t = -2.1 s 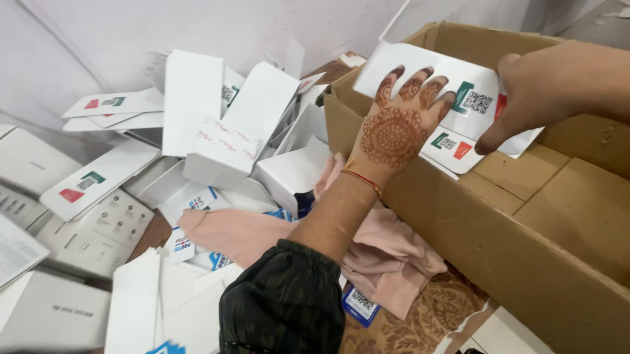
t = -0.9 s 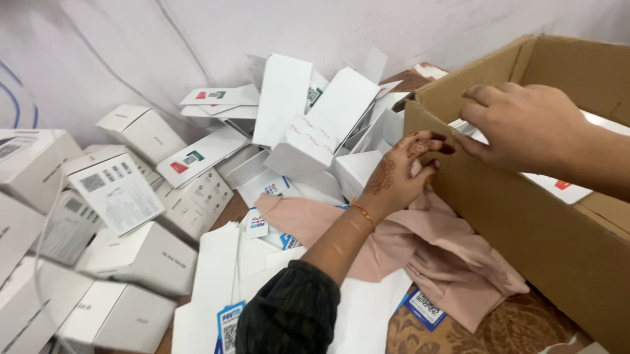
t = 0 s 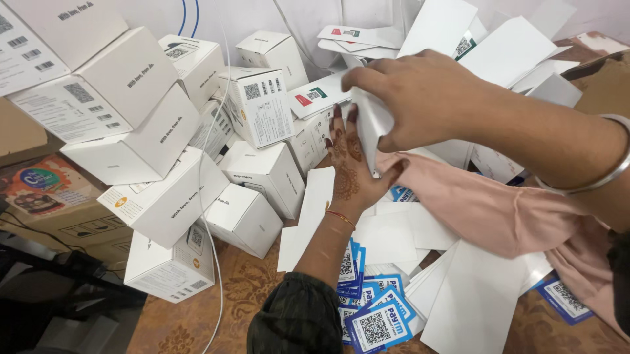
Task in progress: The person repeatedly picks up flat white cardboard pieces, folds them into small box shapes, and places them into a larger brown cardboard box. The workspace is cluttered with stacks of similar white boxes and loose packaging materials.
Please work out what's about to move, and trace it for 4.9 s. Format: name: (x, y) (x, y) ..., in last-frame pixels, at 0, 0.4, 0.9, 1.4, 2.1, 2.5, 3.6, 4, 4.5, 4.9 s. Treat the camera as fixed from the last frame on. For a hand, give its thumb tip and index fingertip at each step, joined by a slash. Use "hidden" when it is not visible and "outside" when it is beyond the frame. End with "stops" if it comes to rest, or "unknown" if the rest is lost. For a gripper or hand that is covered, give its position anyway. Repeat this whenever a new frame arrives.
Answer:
white folded QR code stand: (370, 123) (338, 164) (360, 178) (363, 191) (362, 180) (352, 168) (402, 138) (422, 140) (378, 152) (364, 143)
pink cloth: (512, 216) (512, 216) (538, 210) (526, 198) (539, 203) (538, 203) (579, 198) (537, 200) (548, 200) (548, 202)
left hand: (400, 164)/(347, 113) (310, 148)/(339, 139) (322, 167)/(352, 149) (332, 168)/(350, 158) (340, 165)/(356, 155) (344, 158)/(364, 149) (343, 136)/(355, 127) (354, 151)/(376, 143) (361, 139)/(383, 124) (371, 140)/(405, 123)
right hand: (396, 145)/(356, 82) (404, 94)/(406, 89) (395, 148)/(384, 132) (340, 172)/(337, 156) (353, 170)/(359, 148) (365, 233)/(345, 193) (464, 113)/(461, 117) (403, 172)/(395, 135) (403, 151)/(397, 119) (396, 163)/(397, 123)

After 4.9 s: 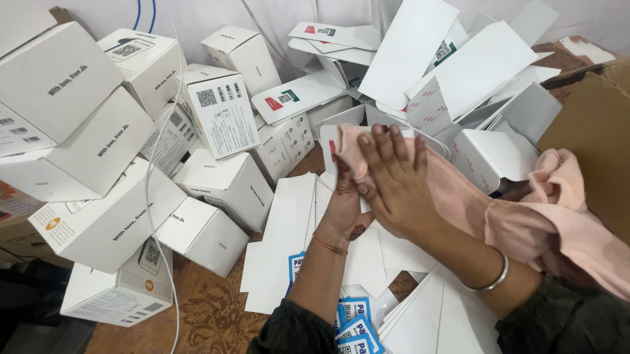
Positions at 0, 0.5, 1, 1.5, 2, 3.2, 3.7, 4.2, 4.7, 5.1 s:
white folded QR code stand: (335, 152) (343, 180) (329, 172) (339, 172) (357, 123) outside outside outside outside hidden
pink cloth: (522, 221) (546, 268) stops
left hand: (334, 157)/(373, 137) (329, 153)/(326, 168) (261, 156)/(246, 137) (309, 162)/(327, 158) (337, 130)/(349, 134) outside outside outside outside (587, 110)/(595, 104)
right hand: (360, 183)/(361, 139) (383, 181)/(384, 140) (387, 170)/(377, 161) (361, 226)/(348, 176) (389, 187)/(378, 133) outside outside outside outside (594, 173)/(621, 150)

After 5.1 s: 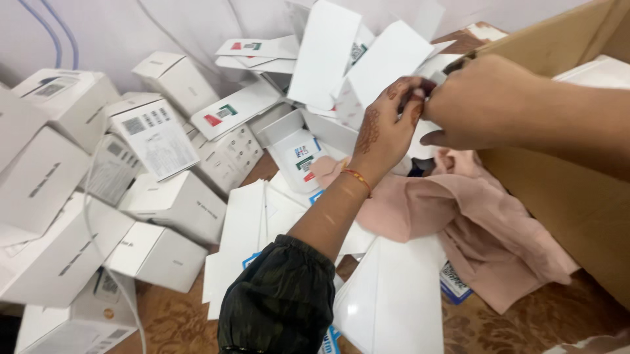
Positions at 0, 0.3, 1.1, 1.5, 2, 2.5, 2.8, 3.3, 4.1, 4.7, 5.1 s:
white folded QR code stand: (236, 108) (236, 108) (236, 108) (236, 108) (238, 114) (249, 145) (297, 207) (318, 221) (313, 225) (253, 156) (304, 172)
pink cloth: (458, 216) (458, 216) (458, 216) (458, 216) (458, 216) (458, 216) (458, 216) (442, 176) (409, 197) (407, 205) (353, 214)
left hand: (419, 93)/(426, 87) (298, 181)/(301, 171) (271, 197)/(265, 195) (274, 196)/(265, 191) (273, 196)/(266, 192) (263, 189)/(258, 185) (237, 188)/(241, 178) (273, 200)/(271, 186) (264, 205)/(268, 190) (238, 196)/(236, 198) (278, 213)/(278, 209)
right hand: (440, 141)/(457, 120) (336, 193)/(336, 173) (279, 192)/(284, 190) (244, 131)/(230, 114) (250, 132)/(244, 123) (282, 164)/(256, 156) (315, 214)/(298, 215) (340, 163)/(335, 155) (286, 213)/(280, 192) (334, 142)/(327, 127) (276, 220)/(255, 193)

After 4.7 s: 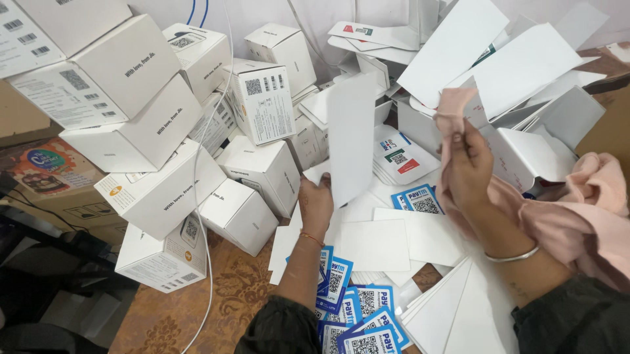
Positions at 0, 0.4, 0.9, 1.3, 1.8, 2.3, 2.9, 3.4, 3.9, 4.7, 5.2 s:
white folded QR code stand: (350, 138) (402, 165) (374, 198) (352, 170) (387, 154) (440, 111) outside outside outside outside outside
pink cloth: (551, 221) (571, 210) (597, 212) (628, 229) stops
left hand: (328, 174)/(322, 175) (368, 200)/(362, 196) (341, 198)/(325, 192) (300, 165)/(294, 151) (356, 149)/(337, 142) (423, 126)/(420, 123) outside outside outside outside outside
right hand: (448, 140)/(444, 124) (376, 205)/(360, 173) (421, 156)/(432, 124) (410, 179)/(414, 138) (404, 144)/(403, 139) (469, 111)/(481, 97) outside outside outside outside outside

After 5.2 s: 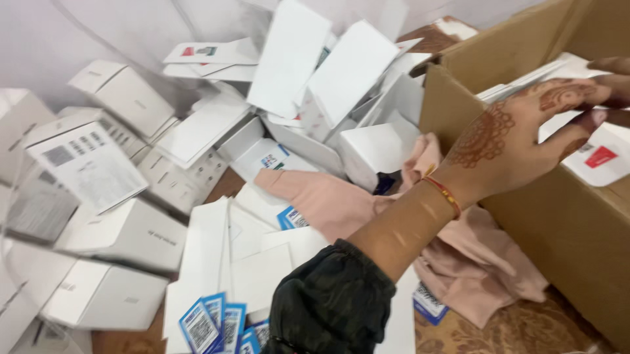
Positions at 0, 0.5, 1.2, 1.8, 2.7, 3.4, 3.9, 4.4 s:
white folded QR code stand: (202, 128) (202, 128) (202, 128) (206, 93) (189, 110) (279, 172) (263, 243) (262, 248)
plain white folded stand: hidden hidden hidden hidden outside (83, 276) stops
pink cloth: (433, 231) (433, 231) (433, 231) (433, 231) (433, 231) (433, 231) (433, 231) (375, 208)
left hand: (584, 128)/(593, 102) (273, 220)/(275, 206) (241, 234)/(235, 219) (241, 232)/(236, 217) (240, 232)/(235, 217) (236, 229)/(245, 218) (165, 236)/(204, 207) (164, 239)/(206, 211)

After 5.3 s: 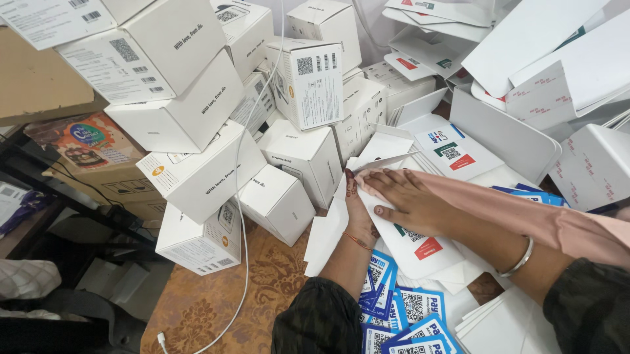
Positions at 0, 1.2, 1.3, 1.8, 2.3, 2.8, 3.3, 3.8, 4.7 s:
white folded QR code stand: (402, 221) (463, 167) (465, 169) (461, 176) (447, 187) (434, 155) (437, 201) (441, 161) outside
pink cloth: (537, 221) (600, 254) (599, 254) outside outside outside stops
left hand: (345, 171)/(378, 167) (368, 155)/(387, 151) (375, 158)/(388, 153) (425, 187)/(418, 158) (419, 192)/(424, 167) (385, 180)/(373, 118) (405, 226)/(440, 154) (409, 179)/(403, 156) outside
right hand: (376, 212)/(368, 179) (524, 152)/(515, 148) (527, 142)/(517, 148) (525, 148)/(538, 126) (457, 192)/(452, 145) (543, 144)/(498, 184) (508, 258)/(451, 207) (463, 220)/(469, 162) outside

